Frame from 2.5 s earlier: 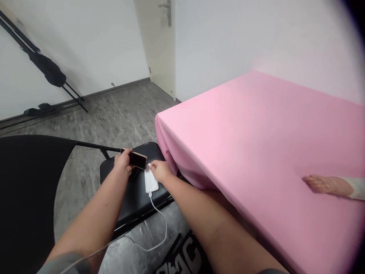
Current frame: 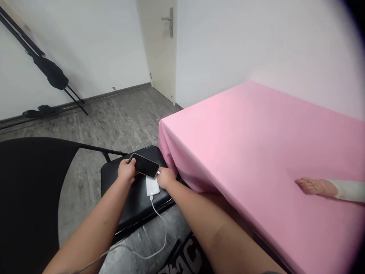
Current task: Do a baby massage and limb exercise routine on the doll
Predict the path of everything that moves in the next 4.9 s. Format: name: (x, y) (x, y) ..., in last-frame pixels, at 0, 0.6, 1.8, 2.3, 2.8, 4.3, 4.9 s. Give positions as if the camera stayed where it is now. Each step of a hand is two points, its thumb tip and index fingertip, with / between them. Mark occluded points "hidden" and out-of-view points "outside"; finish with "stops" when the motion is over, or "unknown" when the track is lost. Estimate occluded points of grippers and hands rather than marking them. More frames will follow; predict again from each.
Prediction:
black smartphone: hidden (150, 175) (151, 176) (151, 176) (151, 176) (155, 174) (154, 185)
short white charging cable: (159, 173) (167, 171) stops
right hand: (159, 177)/(157, 173) (175, 185)/(173, 176) (189, 219)/(188, 215) (230, 272)/(222, 260) (245, 272)/(232, 256) (237, 258)/(227, 243) outside/(232, 264)

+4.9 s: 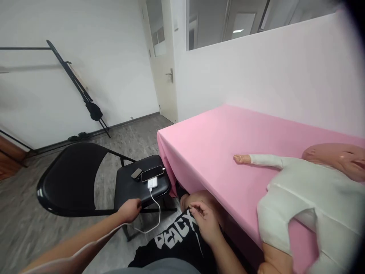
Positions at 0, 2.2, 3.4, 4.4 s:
left hand: (142, 209)/(140, 211) (350, 142)/(336, 134) (350, 139)/(335, 133) (353, 143)/(334, 133)
right hand: (192, 208)/(190, 207) (357, 144)/(359, 143) (358, 144)/(364, 142) (355, 146)/outside

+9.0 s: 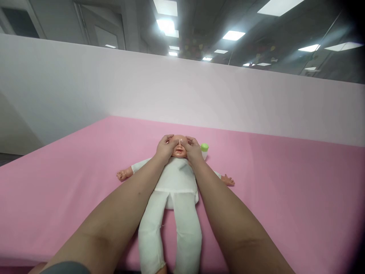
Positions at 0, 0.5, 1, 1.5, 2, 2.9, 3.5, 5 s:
left hand: (177, 140)/(174, 136) (175, 140)/(173, 135) (179, 146)/(175, 142) (178, 147)/(175, 142) (172, 142)/(174, 143) (177, 148)/(174, 143) (170, 142)/(174, 144) (169, 142)/(172, 146)
right hand: (182, 140)/(185, 137) (184, 141)/(185, 137) (175, 150)/(184, 135) (178, 148)/(187, 137) (185, 144)/(184, 139) (177, 148)/(181, 144) (184, 142)/(183, 142) unknown

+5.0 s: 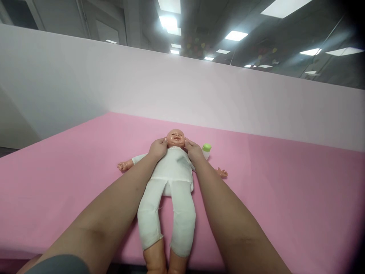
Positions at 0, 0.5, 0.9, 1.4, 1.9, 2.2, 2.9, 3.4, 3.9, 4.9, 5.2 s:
left hand: (168, 138)/(171, 142) (176, 143)/(171, 141) (174, 142)/(171, 140) (171, 138)/(171, 143) (177, 144)/(171, 144) (173, 142)/(171, 143) (177, 143)/(170, 146) (173, 144)/(169, 145) (171, 140)/(169, 144) (167, 137)/(166, 143) (162, 132)/(162, 134)

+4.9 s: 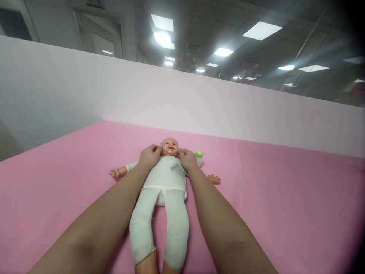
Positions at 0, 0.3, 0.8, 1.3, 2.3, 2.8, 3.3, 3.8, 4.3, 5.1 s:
small bottle with green cap: (198, 158) (198, 158) (197, 157) (198, 155) (190, 162) stops
left hand: (162, 146)/(161, 151) (157, 141)/(157, 142) (186, 133)/(189, 140) (198, 140)/(197, 144) (150, 153)/(165, 153) (145, 151)/(161, 147) (144, 151)/(164, 152) (147, 152)/(163, 148) (149, 151)/(167, 150) (151, 151)/(168, 149)
right hand: (179, 148)/(177, 155) (181, 150)/(180, 146) (194, 159)/(198, 147) (196, 158)/(197, 148) (147, 183)/(151, 163) (139, 202)/(138, 171) (153, 179)/(158, 159) (134, 207)/(138, 170) (149, 183)/(157, 158) (148, 184)/(156, 156)

